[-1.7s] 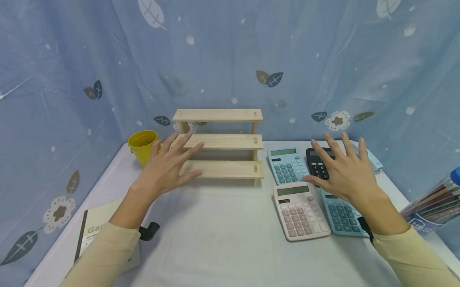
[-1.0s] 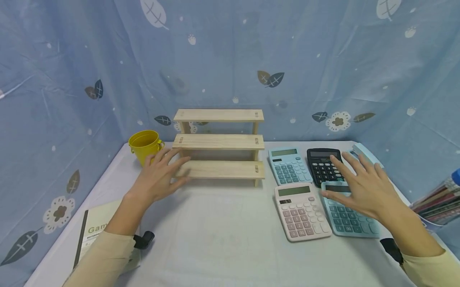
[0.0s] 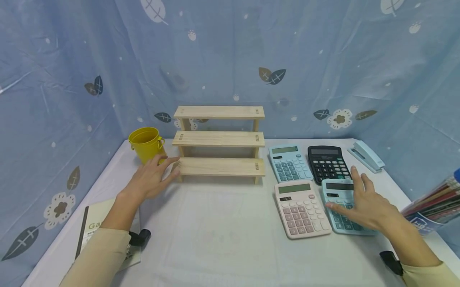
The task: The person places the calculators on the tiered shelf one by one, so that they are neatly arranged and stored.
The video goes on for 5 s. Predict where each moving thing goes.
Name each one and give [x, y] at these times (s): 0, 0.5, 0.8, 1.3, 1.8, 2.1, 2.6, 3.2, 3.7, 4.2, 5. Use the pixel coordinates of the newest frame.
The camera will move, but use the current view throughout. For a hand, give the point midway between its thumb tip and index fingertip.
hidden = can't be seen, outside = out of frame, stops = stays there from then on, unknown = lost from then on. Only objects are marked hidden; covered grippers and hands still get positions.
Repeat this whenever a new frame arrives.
light blue calculator: [349, 206] [349, 206] [350, 207] [348, 198] [337, 170] [326, 157] [304, 136] [281, 118] [260, 107] [249, 105] [244, 104]
right hand: [346, 186] [344, 192] [348, 197] [352, 188] [344, 162] [335, 145] [309, 126] [285, 108] [262, 99] [251, 101] [245, 104]

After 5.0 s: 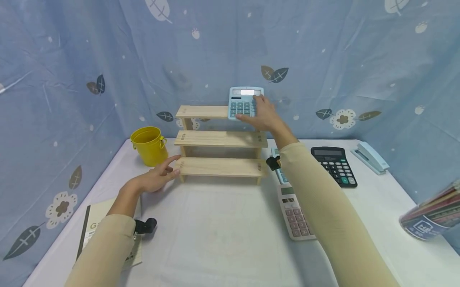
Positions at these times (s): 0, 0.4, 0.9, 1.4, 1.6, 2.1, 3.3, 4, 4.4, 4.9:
right hand: [247, 104] [247, 104] [253, 98] [263, 105] [271, 112] [288, 129] [303, 178] [299, 197] [294, 202] [302, 210]

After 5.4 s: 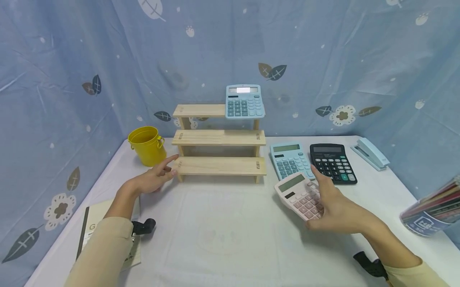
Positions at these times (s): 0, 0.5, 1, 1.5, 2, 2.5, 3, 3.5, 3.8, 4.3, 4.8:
pink calculator: [304, 199] [299, 176] [289, 159] [270, 143] [241, 122] [222, 109] [203, 101] [201, 101] [200, 102] [202, 104] [206, 103]
right hand: [310, 195] [308, 177] [299, 159] [278, 143] [247, 121] [225, 109] [204, 101] [198, 105] [196, 112] [193, 115] [197, 110]

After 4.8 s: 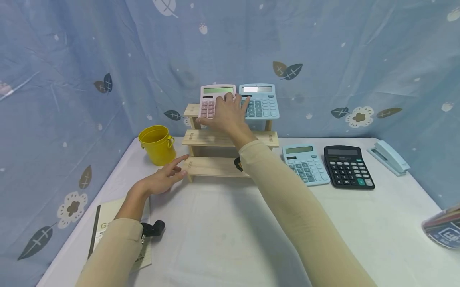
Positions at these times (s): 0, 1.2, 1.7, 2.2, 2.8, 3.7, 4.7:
right hand: [208, 110] [255, 116] [291, 125] [317, 141] [333, 153] [342, 161] [360, 162]

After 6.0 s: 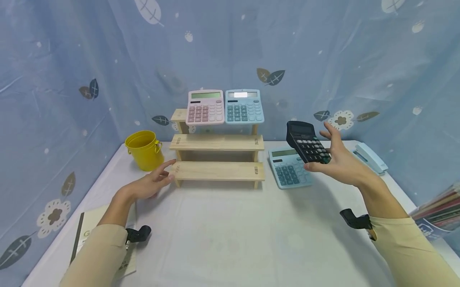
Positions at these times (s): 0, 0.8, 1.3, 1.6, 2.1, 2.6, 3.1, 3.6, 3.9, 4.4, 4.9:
black calculator: [309, 145] [270, 149] [249, 150] [238, 149] [220, 146] [213, 141] [207, 140] [204, 139] [201, 139] stops
right hand: [317, 143] [276, 147] [252, 149] [240, 147] [220, 145] [210, 142] [205, 138] [201, 137] [196, 136] [196, 137] [209, 143]

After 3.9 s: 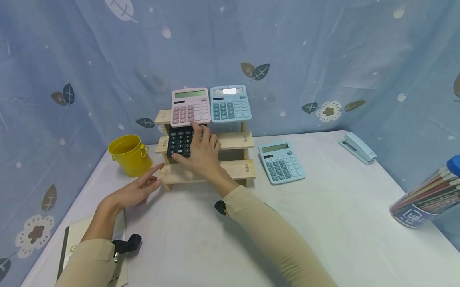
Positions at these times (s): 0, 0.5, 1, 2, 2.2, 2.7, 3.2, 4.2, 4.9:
right hand: [182, 137] [182, 138] [196, 144] [249, 148] [258, 147] [270, 149] [275, 152] [275, 159] [283, 147]

